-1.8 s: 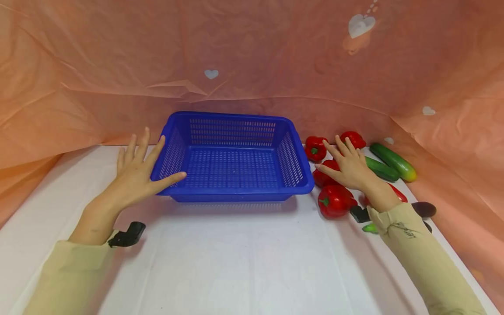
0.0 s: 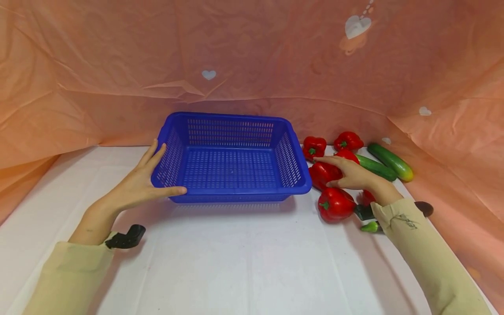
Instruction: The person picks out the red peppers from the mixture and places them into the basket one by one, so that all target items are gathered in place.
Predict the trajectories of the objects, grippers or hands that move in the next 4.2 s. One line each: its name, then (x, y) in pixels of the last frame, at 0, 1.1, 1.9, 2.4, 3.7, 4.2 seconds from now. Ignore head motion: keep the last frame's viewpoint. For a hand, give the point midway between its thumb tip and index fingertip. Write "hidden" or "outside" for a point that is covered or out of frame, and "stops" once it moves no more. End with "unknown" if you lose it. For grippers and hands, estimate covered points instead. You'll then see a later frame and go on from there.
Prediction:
red bell pepper: (325, 174) (326, 155) (322, 140) (312, 133) (265, 128) (248, 128)
right hand: (319, 173) (321, 156) (318, 141) (307, 134) (258, 130) (239, 130)

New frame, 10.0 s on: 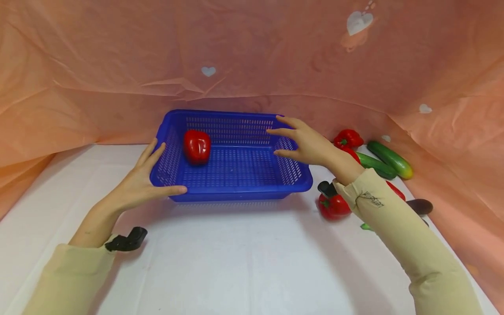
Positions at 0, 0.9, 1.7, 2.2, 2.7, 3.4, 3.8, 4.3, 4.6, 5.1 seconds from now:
red bell pepper: (335, 205) (335, 205) (335, 205) (335, 205) (335, 205) (331, 198) (329, 191) (327, 193) (327, 193) (327, 188)
right hand: (269, 144) (303, 156) (320, 171) (320, 184) (321, 198) (317, 193) (318, 184) (320, 193) (323, 195) (323, 190)

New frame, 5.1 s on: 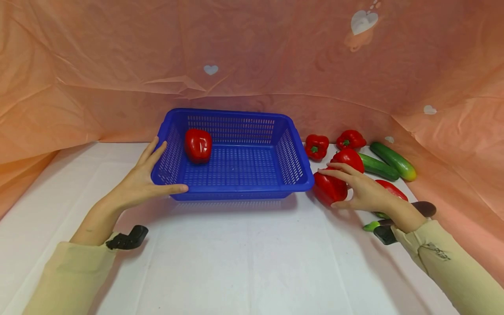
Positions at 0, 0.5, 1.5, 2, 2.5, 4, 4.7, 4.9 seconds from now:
red bell pepper: (329, 188) (330, 177) (328, 162) (327, 156) (322, 148) (280, 130) (266, 120) hidden
right hand: (324, 190) (325, 182) (324, 168) (322, 161) (318, 153) (274, 135) (259, 125) unknown

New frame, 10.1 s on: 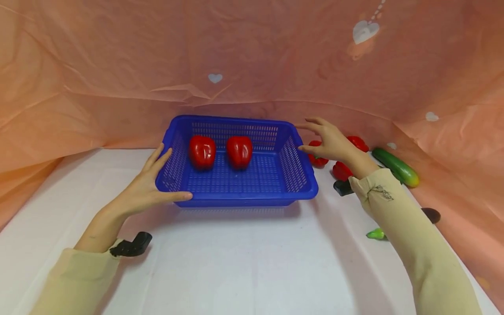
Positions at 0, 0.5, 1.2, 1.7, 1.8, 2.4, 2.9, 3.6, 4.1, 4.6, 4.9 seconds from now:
red bell pepper: (344, 171) (344, 171) (344, 171) (344, 171) (344, 171) (344, 171) (344, 172) (342, 172) (342, 170) (346, 155) (346, 151)
right hand: (297, 138) (312, 141) (326, 150) (332, 158) (332, 160) (336, 165) (339, 169) (338, 171) (337, 169) (341, 156) (341, 151)

